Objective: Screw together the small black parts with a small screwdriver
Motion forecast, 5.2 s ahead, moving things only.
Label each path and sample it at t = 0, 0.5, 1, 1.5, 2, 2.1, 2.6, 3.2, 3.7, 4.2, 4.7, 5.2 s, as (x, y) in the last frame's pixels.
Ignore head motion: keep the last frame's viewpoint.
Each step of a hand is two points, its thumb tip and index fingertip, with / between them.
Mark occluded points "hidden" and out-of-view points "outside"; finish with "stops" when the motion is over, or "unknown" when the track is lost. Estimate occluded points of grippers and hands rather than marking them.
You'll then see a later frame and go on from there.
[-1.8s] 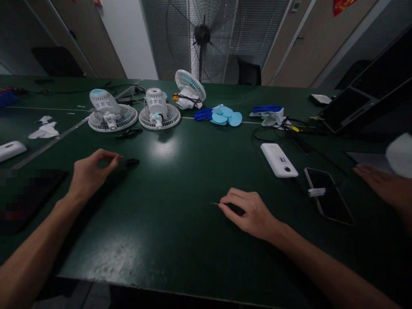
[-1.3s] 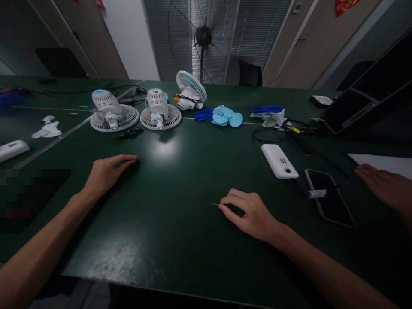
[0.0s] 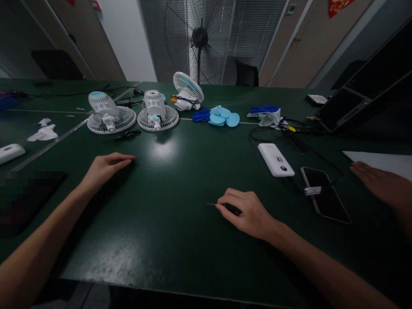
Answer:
small black plastic part: (131, 162) (131, 162) (131, 162) (128, 162) (155, 175) (175, 185) (201, 201) (201, 202) (202, 202) (200, 202) (129, 161) (117, 159)
left hand: (133, 162)/(133, 158) (132, 163)/(132, 159) (129, 164)/(129, 160) (130, 165)/(128, 155) (158, 179)/(159, 167) (176, 189)/(180, 177) (202, 207)/(212, 192) (203, 209)/(213, 193) (203, 210)/(213, 190) (198, 209)/(210, 195) (134, 167)/(135, 157) (112, 167)/(111, 156)

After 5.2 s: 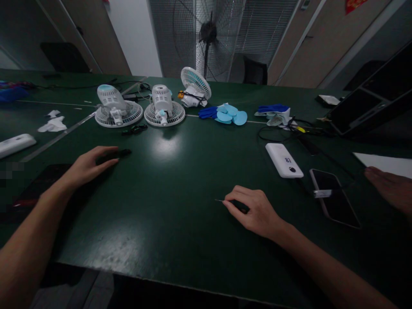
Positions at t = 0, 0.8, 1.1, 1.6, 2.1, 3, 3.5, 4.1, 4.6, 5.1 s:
small black-handled screwdriver: (237, 204) (237, 205) (238, 205) (238, 205) (244, 191) (242, 194) (244, 194) (247, 193) (241, 192) (248, 192)
left hand: (119, 161)/(118, 150) (118, 161)/(117, 159) (115, 152)/(112, 150) (122, 150)/(123, 143) (125, 154)/(128, 148) (119, 153)/(122, 150) (119, 153)/(122, 150) (119, 155)/(123, 151) (126, 157)/(124, 150) (122, 155)/(128, 152)
right hand: (227, 204)/(224, 204) (228, 204)/(225, 204) (227, 205)/(224, 204) (227, 205)/(224, 204) (234, 191)/(232, 190) (234, 196)/(232, 192) (234, 195)/(232, 191) (233, 195)/(233, 193) (233, 192)/(232, 190) (237, 194)/(235, 191)

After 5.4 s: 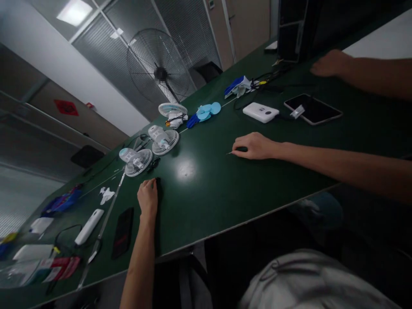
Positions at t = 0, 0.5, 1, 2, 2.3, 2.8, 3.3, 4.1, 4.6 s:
small black-handled screwdriver: (239, 149) (238, 151) (236, 157) (235, 153) (237, 159) (234, 153) (238, 149) stops
small black plastic part: (156, 181) (153, 181) (214, 168) (220, 168) (220, 169) (221, 169) (183, 175) (157, 183) (157, 183)
left hand: (154, 182)/(155, 180) (154, 181)/(153, 178) (215, 170)/(217, 166) (224, 171)/(225, 167) (223, 171)/(225, 167) (224, 172)/(226, 167) (182, 179)/(184, 173) (152, 190)/(151, 191) (150, 185)/(148, 184)
right hand: (234, 154)/(232, 153) (233, 155)/(232, 154) (232, 161)/(231, 161) (229, 160)/(228, 161) (233, 164)/(232, 164) (227, 158)/(226, 158) (232, 153)/(231, 153) stops

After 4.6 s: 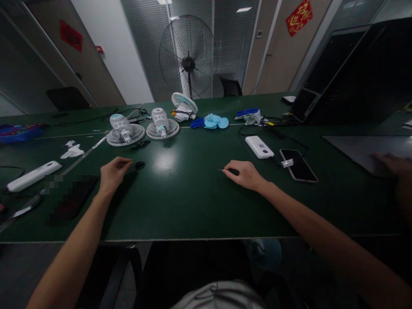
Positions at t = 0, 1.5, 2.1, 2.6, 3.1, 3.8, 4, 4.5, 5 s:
small black-handled screwdriver: (232, 171) (232, 171) (231, 171) (231, 172) (228, 178) (227, 180) (227, 176) (228, 175) (230, 174)
small black plastic part: (140, 164) (140, 164) (140, 164) (139, 164) (202, 178) (208, 180) (210, 180) (210, 181) (204, 179)
left hand: (132, 164)/(131, 162) (141, 165)/(140, 161) (140, 164)/(141, 163) (142, 165)/(139, 161) (204, 180)/(206, 170) (210, 184)/(214, 169) (210, 185)/(214, 170) (210, 185)/(214, 173) (202, 183)/(202, 179)
right hand: (226, 173)/(224, 172) (226, 174)/(223, 172) (226, 174)/(224, 173) (226, 174)/(224, 173) (222, 180)/(221, 180) (221, 183)/(221, 182) (219, 178)/(218, 178) (222, 176)/(221, 176) (224, 176)/(222, 176)

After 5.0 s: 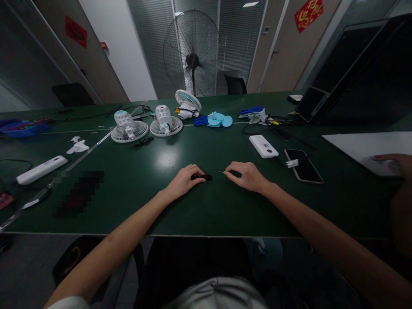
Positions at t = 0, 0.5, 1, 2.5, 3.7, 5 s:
small black plastic part: (207, 178) (147, 162) (137, 164) (138, 164) (138, 164) (207, 180)
left hand: (205, 181)/(205, 178) (147, 166)/(145, 163) (134, 169)/(134, 163) (140, 164)/(138, 160) (140, 165)/(138, 160) (208, 185)/(209, 182)

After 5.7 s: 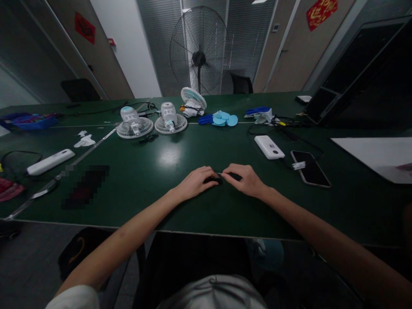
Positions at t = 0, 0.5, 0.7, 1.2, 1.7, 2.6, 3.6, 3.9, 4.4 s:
small black plastic part: (216, 179) (215, 181) (215, 180) (216, 180) (162, 162) (141, 160) stops
left hand: (218, 185)/(219, 181) (218, 185)/(220, 181) (218, 185)/(219, 181) (217, 185)/(219, 180) (163, 166)/(165, 162) (135, 164)/(134, 164) (144, 159)/(144, 157) (142, 158)/(142, 157) (140, 159)/(139, 157)

